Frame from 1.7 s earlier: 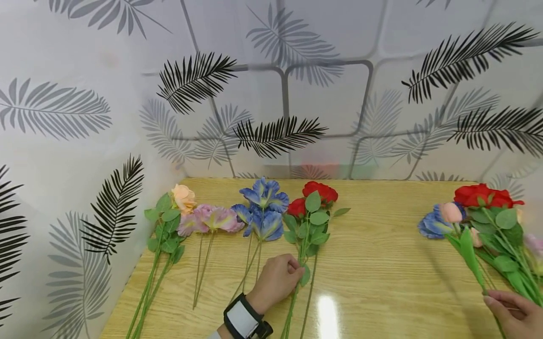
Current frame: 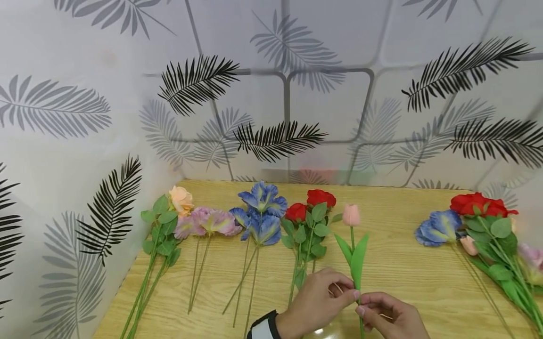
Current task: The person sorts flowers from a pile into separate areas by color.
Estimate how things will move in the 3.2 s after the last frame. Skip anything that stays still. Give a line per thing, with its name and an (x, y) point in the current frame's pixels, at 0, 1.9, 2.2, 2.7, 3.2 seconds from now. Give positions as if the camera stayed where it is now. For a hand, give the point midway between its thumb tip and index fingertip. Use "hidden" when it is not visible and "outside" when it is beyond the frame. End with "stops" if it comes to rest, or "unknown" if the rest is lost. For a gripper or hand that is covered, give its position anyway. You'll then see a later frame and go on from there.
pink tulip: (356, 267) (356, 279) (359, 273) stops
blue flower stem: (452, 244) hidden (456, 232) (432, 222) (358, 222)
left hand: (354, 282) (347, 290) (348, 287) (359, 281) (365, 275)

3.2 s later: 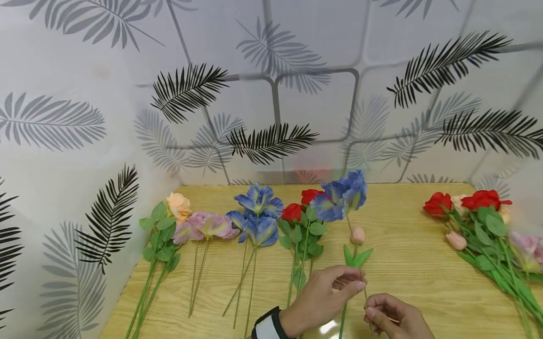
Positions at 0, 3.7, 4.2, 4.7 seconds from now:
blue flower stem: (348, 218) (254, 229) stops
red rose: (473, 242) (473, 242) (452, 220) (442, 209)
left hand: (358, 270) (256, 255) (256, 247) (274, 246)

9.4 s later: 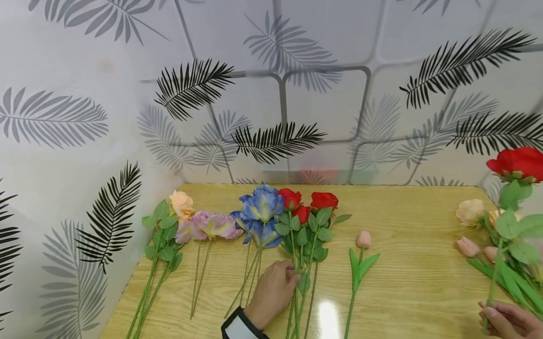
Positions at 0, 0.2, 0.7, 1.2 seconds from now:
red rose: hidden (480, 234) (396, 231) (345, 242)
left hand: (297, 264) (296, 262) (307, 253) (330, 268)

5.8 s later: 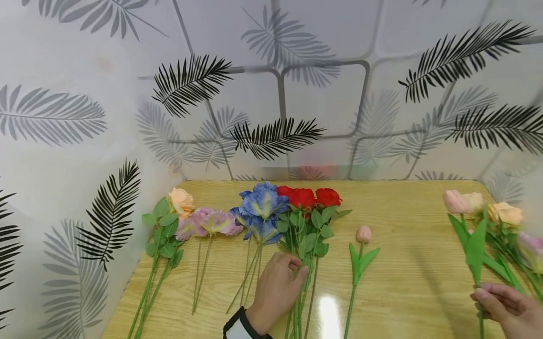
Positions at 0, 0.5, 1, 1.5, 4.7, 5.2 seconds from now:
pink tulip: (474, 259) (403, 267) (371, 267) (374, 271) (349, 269) (349, 269)
pink tulip: (503, 270) (503, 270) (503, 270) (503, 270) hidden (434, 247)
left hand: (306, 260) (330, 275) (356, 295) (364, 312) (347, 301) (354, 296)
right hand: (451, 273) (392, 284) (362, 283) (363, 286) unknown

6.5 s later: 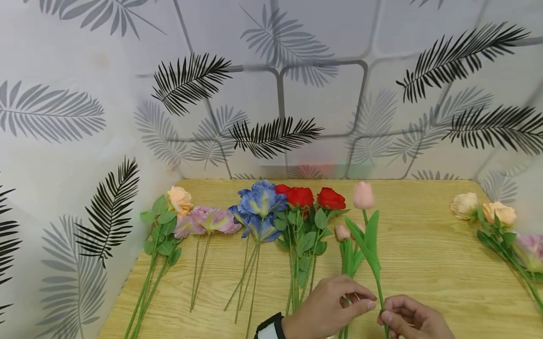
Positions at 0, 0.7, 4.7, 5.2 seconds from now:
pink tulip: (372, 254) (363, 258) (349, 267) (349, 267)
left hand: (367, 290) (366, 292) (342, 297) (341, 293)

